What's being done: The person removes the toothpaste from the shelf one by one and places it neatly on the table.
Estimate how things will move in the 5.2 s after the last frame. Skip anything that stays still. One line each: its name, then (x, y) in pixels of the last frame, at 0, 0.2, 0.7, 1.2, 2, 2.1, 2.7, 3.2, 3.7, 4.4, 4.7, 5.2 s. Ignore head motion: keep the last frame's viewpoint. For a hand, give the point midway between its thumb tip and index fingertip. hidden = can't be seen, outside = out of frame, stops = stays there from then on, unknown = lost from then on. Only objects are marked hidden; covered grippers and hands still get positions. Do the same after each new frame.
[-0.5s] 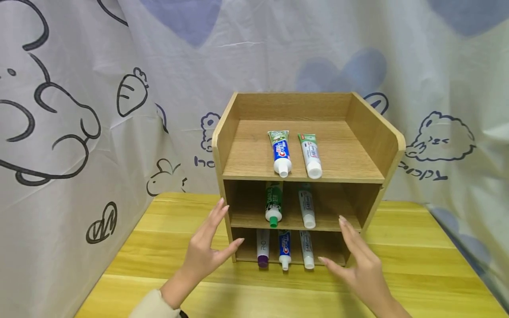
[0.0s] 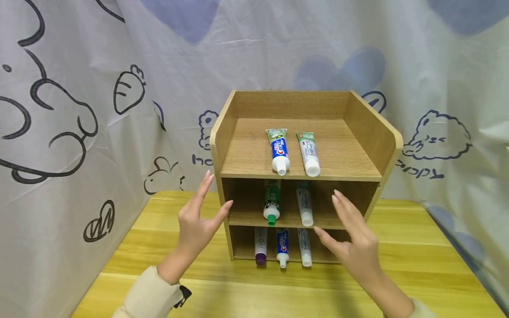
white toothpaste tube with green end: (309, 154) (309, 154) (309, 154) (309, 154) (309, 153) (309, 153) (313, 153) (316, 153) (328, 146) (363, 127) (394, 124) (420, 132)
left hand: (222, 187) (218, 175) (218, 151) (223, 139) (219, 134) stops
right hand: (320, 212) (319, 200) (315, 167) (307, 161) (304, 160) (306, 160) (314, 157) (317, 156) (329, 149) (369, 134) (398, 131) (423, 140)

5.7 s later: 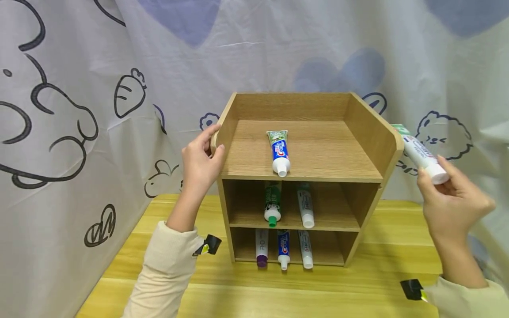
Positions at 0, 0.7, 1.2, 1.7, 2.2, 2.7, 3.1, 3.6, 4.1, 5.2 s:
white toothpaste tube with green end: (420, 155) (406, 187) (391, 207) (384, 220) (379, 226) (376, 234) (372, 236) (369, 236) (363, 241) (365, 242)
right hand: (422, 161) (407, 193) (393, 211) (385, 225) (378, 229) (373, 234) (369, 235) (365, 236) (355, 238) (376, 225)

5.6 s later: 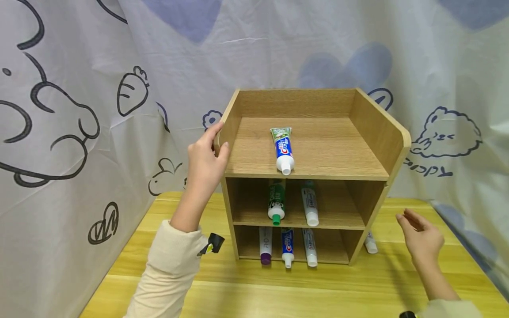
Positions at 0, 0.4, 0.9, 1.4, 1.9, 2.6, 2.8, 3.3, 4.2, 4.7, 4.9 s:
right hand: (393, 209) (397, 200) (404, 186) (401, 179) (382, 170) (338, 159) (324, 157) (287, 150) (277, 154) (282, 153) (288, 152)

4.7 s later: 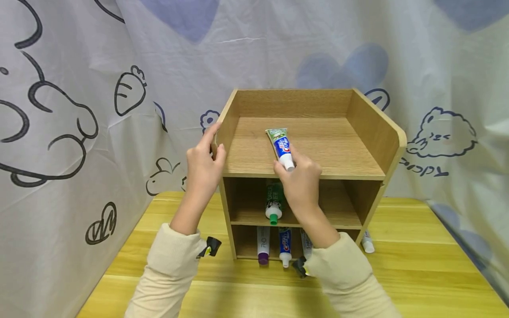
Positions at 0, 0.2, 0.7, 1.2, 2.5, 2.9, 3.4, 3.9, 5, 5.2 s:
blue and green Crest toothpaste tube: (282, 148) (286, 148) (292, 150) (302, 149) (343, 125) (365, 119) (394, 115) (424, 126) (434, 164) (431, 172)
right hand: (279, 152) (285, 152) (295, 152) (305, 152) (346, 128) (369, 121) (396, 118) (425, 129) (431, 166) (429, 175)

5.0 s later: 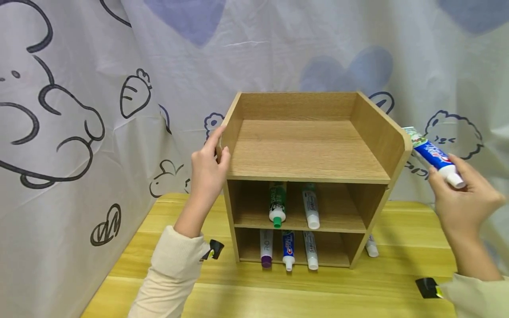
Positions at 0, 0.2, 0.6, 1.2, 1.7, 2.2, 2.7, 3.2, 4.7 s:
blue and green Crest toothpaste tube: (433, 156) (430, 165) (430, 178) (429, 190) (426, 198) (419, 207) (411, 214) (410, 219) (398, 232)
right hand: (430, 159) (428, 167) (429, 179) (428, 193) (426, 201) (419, 209) (409, 214) (409, 219) (397, 228)

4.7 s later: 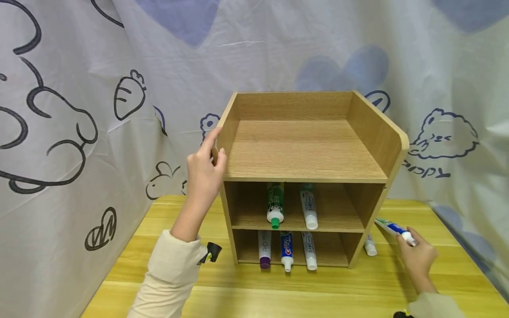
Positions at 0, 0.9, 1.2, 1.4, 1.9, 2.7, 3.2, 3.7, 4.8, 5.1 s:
right hand: (395, 226) (389, 235) (384, 237) (384, 238) (385, 238) (401, 220) (400, 217) (396, 217) (361, 219) (349, 219)

